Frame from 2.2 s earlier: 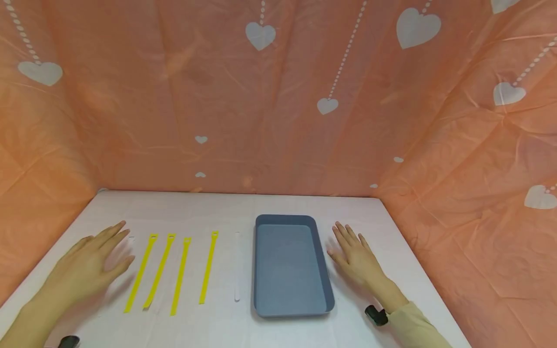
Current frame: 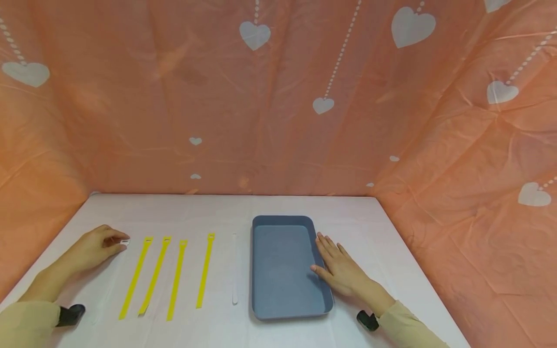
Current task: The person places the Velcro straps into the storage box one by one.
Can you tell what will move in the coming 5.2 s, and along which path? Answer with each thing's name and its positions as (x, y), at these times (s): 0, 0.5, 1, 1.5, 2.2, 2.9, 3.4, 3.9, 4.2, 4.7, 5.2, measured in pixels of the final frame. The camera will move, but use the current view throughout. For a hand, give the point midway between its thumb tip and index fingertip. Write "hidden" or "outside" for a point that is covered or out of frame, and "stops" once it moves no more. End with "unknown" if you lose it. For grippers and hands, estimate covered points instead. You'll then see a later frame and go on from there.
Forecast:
white Velcro strap: (111, 277) (110, 278) (109, 283) (106, 282) (112, 247) (168, 208) (211, 198) (253, 219) (274, 233) (299, 255) (301, 261)
left hand: (123, 245) (121, 244) (116, 242) (111, 236) (110, 211) (161, 182) (201, 174) (242, 192) (268, 206) (296, 231) (297, 233)

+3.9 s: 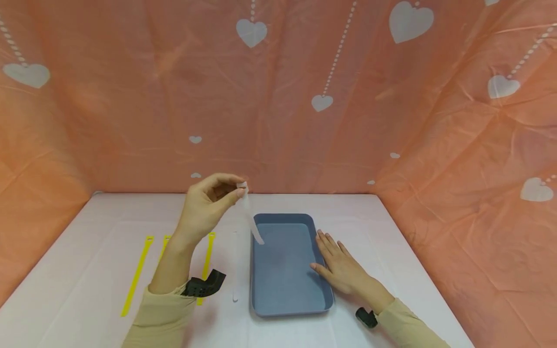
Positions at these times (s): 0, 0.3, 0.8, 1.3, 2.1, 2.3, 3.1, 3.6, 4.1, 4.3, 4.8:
white Velcro strap: (251, 217) (272, 230) (297, 253) (300, 259) (301, 265) (303, 266) (311, 264) stops
left hand: (240, 190) (266, 204) (295, 229) (296, 230) (294, 226) (296, 228) (301, 231) stops

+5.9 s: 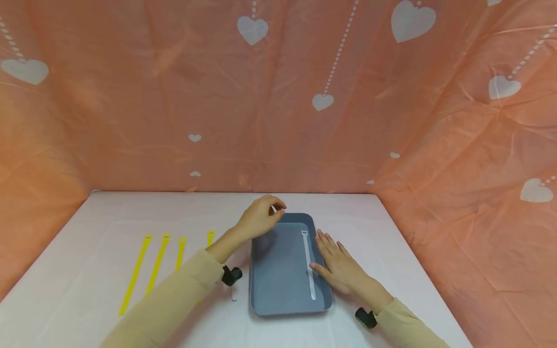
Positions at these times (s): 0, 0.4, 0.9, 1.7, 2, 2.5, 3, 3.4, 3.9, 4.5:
left hand: (282, 211) (248, 208) (196, 215) (151, 230) (144, 235) (143, 241) (143, 241) (141, 240) (136, 240) (130, 233)

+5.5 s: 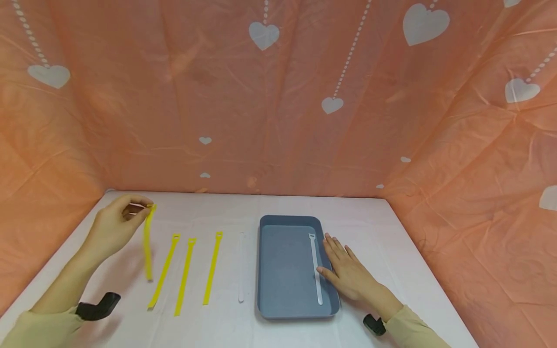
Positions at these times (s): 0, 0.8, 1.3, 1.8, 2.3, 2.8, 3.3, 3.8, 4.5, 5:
yellow Velcro strap: (147, 244) (197, 218) (232, 216) (258, 225) (278, 236) (292, 252) (303, 262) (304, 264) (308, 268) (308, 268)
left hand: (147, 209) (193, 184) (224, 183) (249, 192) (269, 204) (284, 217) (295, 226) (299, 232) stops

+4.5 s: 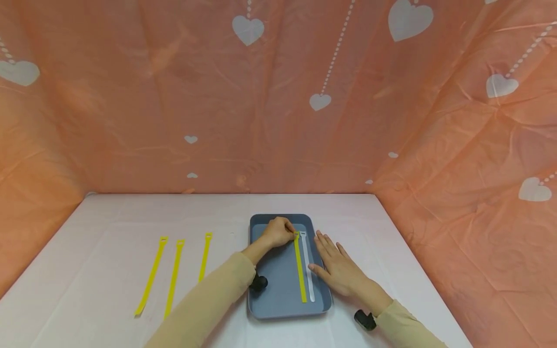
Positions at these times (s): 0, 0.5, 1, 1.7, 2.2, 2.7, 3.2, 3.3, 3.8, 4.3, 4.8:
left hand: (292, 235) (292, 235) (292, 233) (293, 223) (282, 212) (255, 209) (219, 217) (212, 220) (176, 226) (162, 234) (159, 242)

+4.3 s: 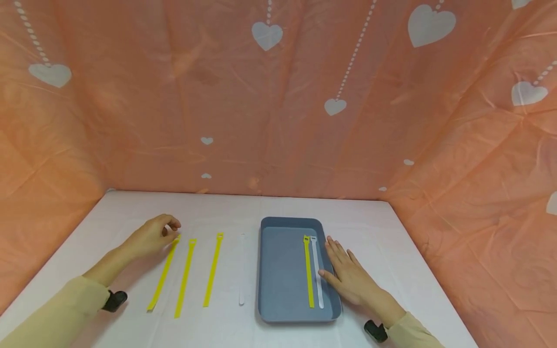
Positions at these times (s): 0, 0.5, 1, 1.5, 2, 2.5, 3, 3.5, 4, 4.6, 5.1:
yellow Velcro strap: (164, 275) (164, 274) (164, 273) (162, 273) (163, 271) (162, 272) (161, 269) (160, 262) (163, 250) (182, 236) (213, 231)
left hand: (176, 233) (173, 240) (173, 240) (173, 240) (174, 235) (172, 234) (171, 229) (172, 222) (173, 212) (188, 199) (218, 194)

